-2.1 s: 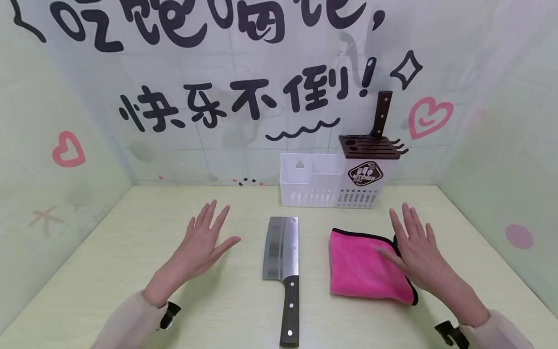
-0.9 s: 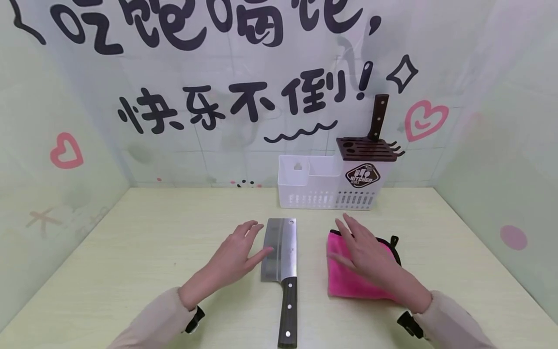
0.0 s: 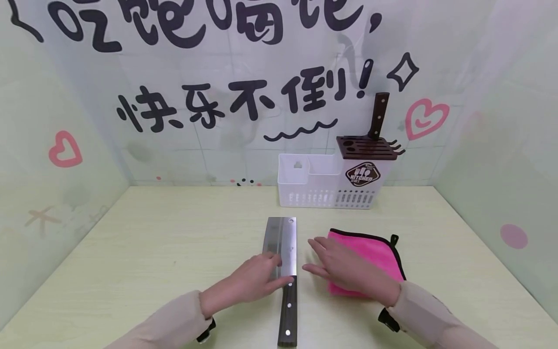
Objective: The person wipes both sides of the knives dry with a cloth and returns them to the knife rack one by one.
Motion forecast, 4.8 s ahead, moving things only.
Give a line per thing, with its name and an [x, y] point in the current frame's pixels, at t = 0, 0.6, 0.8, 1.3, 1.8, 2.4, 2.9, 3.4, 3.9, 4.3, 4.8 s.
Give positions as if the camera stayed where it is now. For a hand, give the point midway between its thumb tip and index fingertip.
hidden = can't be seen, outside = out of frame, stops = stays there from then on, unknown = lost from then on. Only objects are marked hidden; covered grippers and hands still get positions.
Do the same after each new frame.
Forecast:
steel cleaver with dark wooden handle: [283, 254] [283, 254] [283, 254] [283, 254] [283, 254] [281, 256] [283, 254] [282, 253] [282, 252] [287, 243] [296, 230]
left hand: [279, 274] [281, 291] [282, 291] [285, 297] [284, 295] [285, 295] [283, 296] [279, 293] [281, 295] [286, 289] [293, 277]
right hand: [299, 253] [294, 269] [294, 274] [287, 271] [285, 268] [285, 262] [285, 267] [284, 267] [285, 266] [288, 260] [294, 249]

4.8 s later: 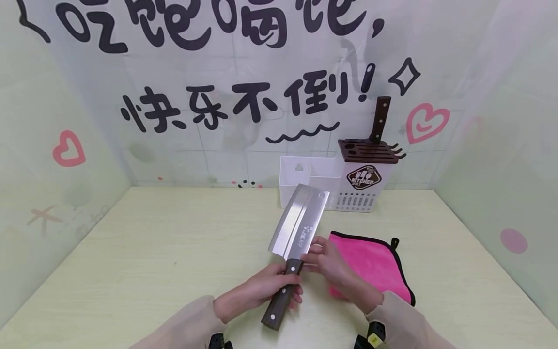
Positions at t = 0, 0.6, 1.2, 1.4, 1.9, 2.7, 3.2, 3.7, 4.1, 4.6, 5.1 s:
steel cleaver with dark wooden handle: [297, 231] [307, 214] [311, 205] [311, 204] [316, 204] [315, 204] [313, 203] [304, 200] [300, 198] stops
left hand: [294, 278] [298, 257] [296, 250] unknown
right hand: [295, 250] [299, 238] [302, 225] [297, 224] [297, 228] [298, 227] [295, 225] [310, 236] [329, 258] [345, 278] [347, 264]

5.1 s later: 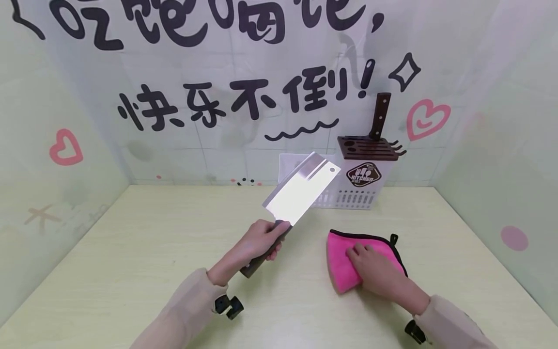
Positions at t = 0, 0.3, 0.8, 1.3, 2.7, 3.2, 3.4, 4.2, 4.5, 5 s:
steel cleaver with dark wooden handle: [298, 195] [300, 196] [297, 195] [297, 195] [299, 187] [311, 187] [312, 187] [308, 189] [308, 188] [292, 196]
pink cloth with black trim: [364, 261] [362, 257] [357, 254] [360, 234] [330, 220] [311, 224] [311, 224] [313, 227] [318, 223] [328, 211]
left hand: [278, 234] [279, 235] [277, 235] [277, 236] [283, 241] [279, 244] [279, 246] [279, 243] stops
right hand: [347, 262] [349, 258] [349, 256] [359, 236] [313, 213] [297, 215] [295, 216] [290, 217] [296, 211] [307, 202]

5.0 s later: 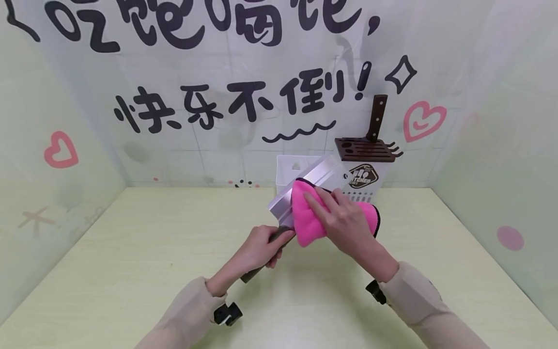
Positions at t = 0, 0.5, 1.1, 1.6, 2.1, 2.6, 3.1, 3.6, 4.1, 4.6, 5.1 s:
steel cleaver with dark wooden handle: [289, 198] [298, 196] [300, 195] [300, 195] [299, 195] [294, 195] [287, 195] [303, 187] stops
pink cloth with black trim: [325, 213] [337, 203] [345, 196] [347, 196] [341, 199] [332, 205] [324, 214] [314, 226] [313, 230] [315, 233] [319, 231]
right hand: [305, 203] [318, 192] [326, 185] [330, 184] [322, 188] [311, 195] [302, 203] [292, 217] [291, 221] [294, 226] [299, 225]

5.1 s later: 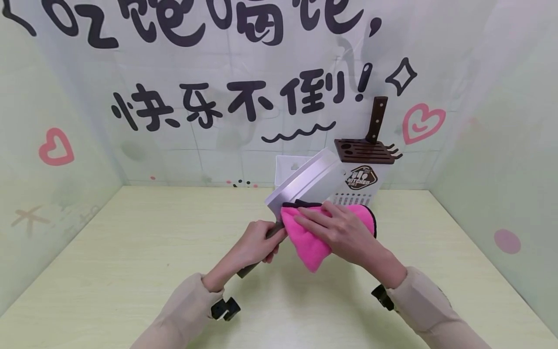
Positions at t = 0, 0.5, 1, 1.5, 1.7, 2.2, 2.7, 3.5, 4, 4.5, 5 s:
steel cleaver with dark wooden handle: [301, 189] [301, 185] [298, 191] [298, 192] [298, 193] [299, 195] [299, 195] [300, 195] [289, 196] [306, 183] [305, 186]
pink cloth with black trim: [319, 233] [329, 222] [340, 210] [349, 201] [352, 199] [356, 196] [355, 196] [338, 203] [324, 214] [312, 222] [303, 232]
right hand: [299, 226] [309, 215] [321, 203] [332, 195] [335, 194] [339, 192] [336, 190] [318, 197] [302, 207] [289, 214] [281, 221]

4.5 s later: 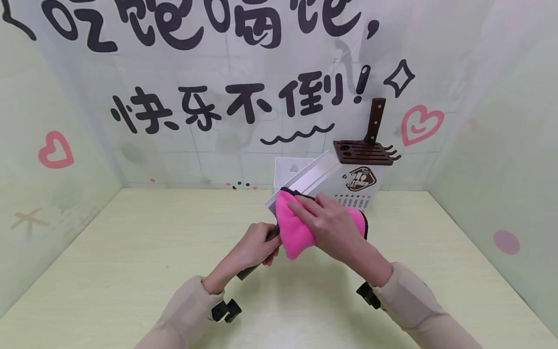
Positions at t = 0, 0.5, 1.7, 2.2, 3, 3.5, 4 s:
steel cleaver with dark wooden handle: [304, 185] [303, 188] [303, 185] [286, 199] [299, 199] stops
pink cloth with black trim: [310, 224] [301, 234] [310, 224] [323, 209] [342, 190] [345, 187] [338, 190]
right hand: [287, 216] [279, 222] [287, 217] [302, 202] [323, 185] [329, 177] [321, 180]

